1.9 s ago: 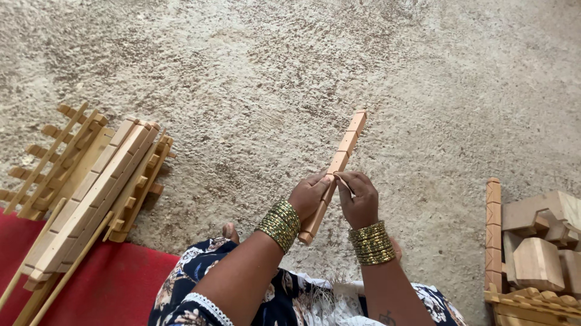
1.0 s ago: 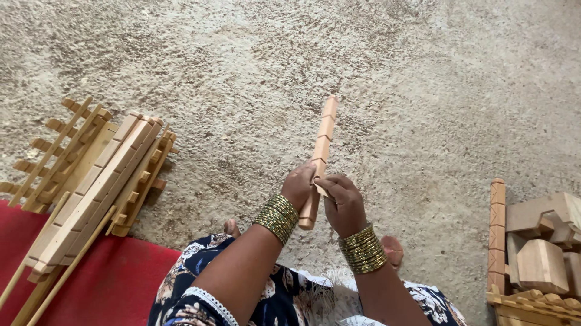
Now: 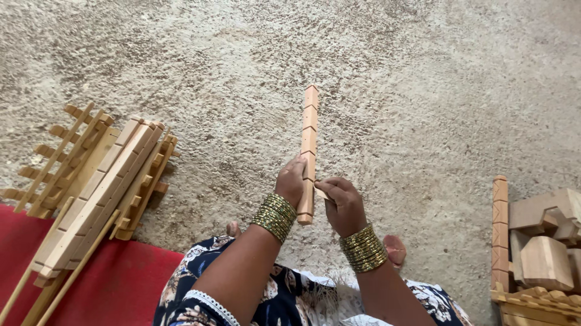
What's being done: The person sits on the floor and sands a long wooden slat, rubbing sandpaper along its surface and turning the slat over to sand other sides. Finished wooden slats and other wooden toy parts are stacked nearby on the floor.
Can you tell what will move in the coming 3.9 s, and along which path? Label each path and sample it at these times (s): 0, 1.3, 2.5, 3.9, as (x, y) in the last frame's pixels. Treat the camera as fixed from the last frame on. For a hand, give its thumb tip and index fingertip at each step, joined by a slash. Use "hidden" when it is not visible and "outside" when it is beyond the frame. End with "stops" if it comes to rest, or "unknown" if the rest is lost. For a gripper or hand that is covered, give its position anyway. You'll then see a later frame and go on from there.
long grooved wooden slat: (309, 154) (285, 141) (279, 143) (270, 135)
small folded piece of sandpaper: (321, 192) (312, 207) (314, 206) (307, 211)
left hand: (302, 159)/(310, 157) (280, 147)/(292, 150) (291, 154)/(278, 146) (283, 149)/(265, 138)
right hand: (326, 193)/(317, 183) (314, 199)/(306, 199) (313, 201)/(306, 200) (302, 205)/(299, 207)

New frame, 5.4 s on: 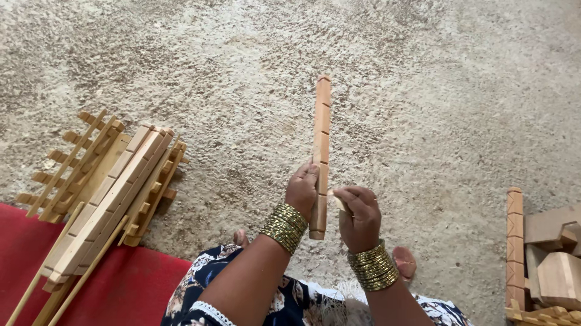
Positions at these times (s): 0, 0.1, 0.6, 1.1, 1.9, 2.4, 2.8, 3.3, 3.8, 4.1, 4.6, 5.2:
long grooved wooden slat: (321, 156) (328, 157) (319, 154) (317, 153) (317, 154) (330, 159) (336, 163) (338, 167) (339, 167) (334, 167) (333, 166) (324, 169)
small folded piece of sandpaper: (339, 202) (334, 201) (327, 210) (330, 207) (327, 210) (341, 197) (356, 193) (347, 196) (341, 197) (345, 196) (351, 193) (350, 189)
left hand: (314, 166)/(324, 164) (319, 170)/(326, 166) (312, 163)/(315, 154) (310, 163)/(314, 153) (308, 164)/(314, 157) (321, 170)/(326, 160) (327, 178)/(329, 170) (330, 179)/(332, 168) (330, 178)/(334, 167) (326, 177)/(330, 167) (325, 173)/(331, 165) (319, 169)/(328, 175)
right hand: (339, 197)/(335, 193) (338, 197)/(335, 193) (328, 204)/(323, 201) (331, 203)/(325, 199) (329, 205)/(322, 201) (341, 193)/(337, 188) (354, 187)/(352, 182) (349, 194)/(345, 184) (343, 192)/(341, 186) (345, 193)/(342, 185) (354, 192)/(348, 182) (344, 190)/(343, 178)

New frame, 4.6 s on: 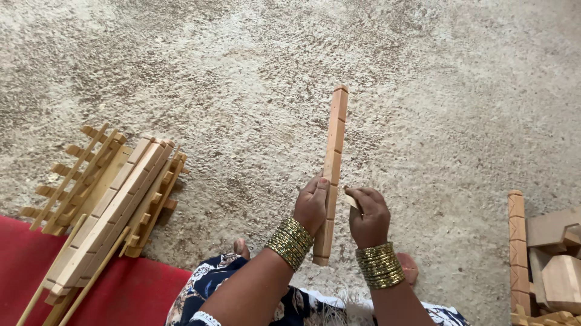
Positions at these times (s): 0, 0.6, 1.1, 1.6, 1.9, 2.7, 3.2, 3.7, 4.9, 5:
long grooved wooden slat: (332, 173) (324, 177) (319, 179) (294, 165) (320, 174) (303, 167) (341, 163) (317, 153) (340, 167) (338, 162)
small folded piece of sandpaper: (350, 200) (350, 196) (328, 212) (302, 230) (322, 213) (312, 231) (345, 194) (318, 209) (347, 192) (350, 191)
left hand: (324, 180)/(330, 172) (318, 177)/(327, 182) (315, 182)/(321, 182) (283, 164)/(301, 168) (304, 176)/(320, 180) (294, 163)/(310, 166) (340, 189)/(345, 195) (298, 168)/(326, 176) (332, 187)/(344, 192) (326, 185)/(340, 190)
right hand: (354, 199)/(347, 189) (344, 197)/(342, 185) (327, 212)/(314, 195) (311, 235)/(294, 219) (329, 219)/(310, 208) (321, 236)/(301, 221) (349, 198)/(340, 182) (322, 218)/(313, 197) (346, 197)/(343, 177) (337, 202)/(335, 179)

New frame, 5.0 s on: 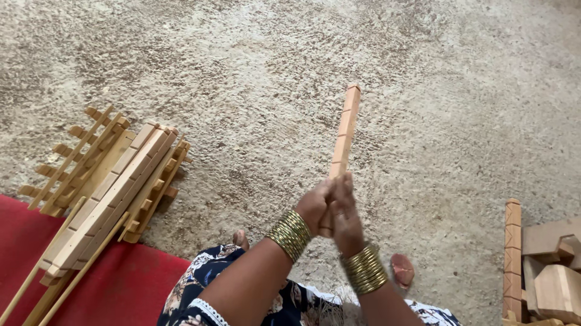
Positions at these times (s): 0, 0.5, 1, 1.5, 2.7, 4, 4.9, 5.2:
long grooved wooden slat: (340, 160) (362, 178) (304, 155) (337, 170) (376, 217) (328, 191) (319, 190) (321, 188)
small folded piece of sandpaper: (350, 189) (363, 185) (311, 210) hidden (401, 180) hidden hidden hidden
left hand: (327, 182)/(340, 188) (343, 192)/(350, 194) (303, 160)/(312, 171) (330, 187)/(336, 191) (359, 227)/(362, 236) (327, 190)/(328, 185) (326, 196)/(329, 185) (326, 190)/(330, 180)
right hand: (337, 200)/(337, 177) (361, 191)/(353, 174) (319, 215)/(306, 197) (348, 195)/(346, 175) (403, 184)/(401, 170) (362, 193)/(353, 184) (340, 210)/(354, 183) (348, 210)/(368, 191)

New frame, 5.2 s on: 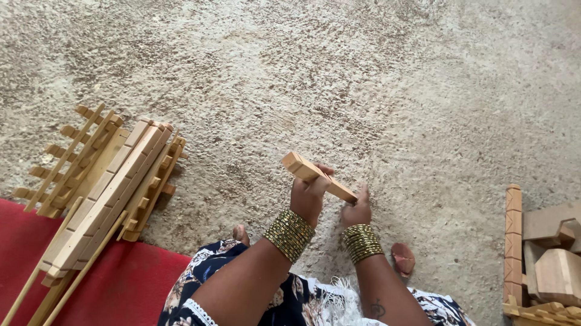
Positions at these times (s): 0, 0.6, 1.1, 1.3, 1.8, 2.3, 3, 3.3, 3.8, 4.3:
long grooved wooden slat: (320, 179) (314, 172) (305, 170) (305, 172) (299, 172) (309, 177) (309, 181) (307, 174) stops
left hand: (325, 182)/(329, 172) (324, 161)/(322, 165) (313, 159)/(313, 163) (309, 166)/(308, 159) (302, 166)/(301, 162) (316, 176)/(312, 171) (316, 171)/(311, 171) (312, 163)/(314, 167) (312, 171)/(313, 169) (310, 170)/(310, 164)
right hand: (349, 201)/(368, 180) (348, 197)/(345, 176) (346, 199)/(344, 176) (351, 199)/(351, 180) (343, 201)/(338, 180) (332, 190)/(324, 170) (331, 196)/(323, 175) (344, 201)/(340, 182) (330, 196)/(325, 172) (328, 198)/(324, 176)

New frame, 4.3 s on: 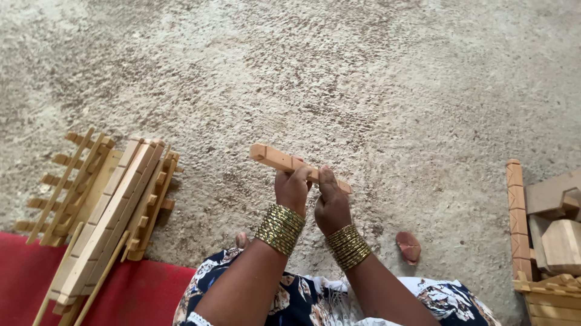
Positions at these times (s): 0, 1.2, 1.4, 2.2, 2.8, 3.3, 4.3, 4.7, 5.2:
long grooved wooden slat: (302, 169) (308, 168) (320, 169) (300, 174) (300, 174) (312, 180) (303, 173) (306, 177) (301, 178)
small folded piece of sandpaper: hidden hidden (359, 197) (333, 194) (337, 191) (353, 182) (326, 194) (326, 183) (326, 183)
left hand: (307, 169)/(306, 162) (316, 169)/(314, 161) (330, 171)/(329, 165) (310, 174)/(308, 172) (315, 172)/(313, 173) (324, 175)/(320, 175) (314, 167)/(319, 169) (320, 177)/(319, 172) (317, 186)/(311, 168)
right hand: (329, 193)/(322, 172) (346, 201)/(335, 182) (369, 206)/(358, 190) (328, 198)/(328, 198) (332, 194)/(332, 195) (348, 186)/(350, 182) (323, 196)/(321, 194) (336, 185)/(330, 178) (337, 197)/(332, 175)

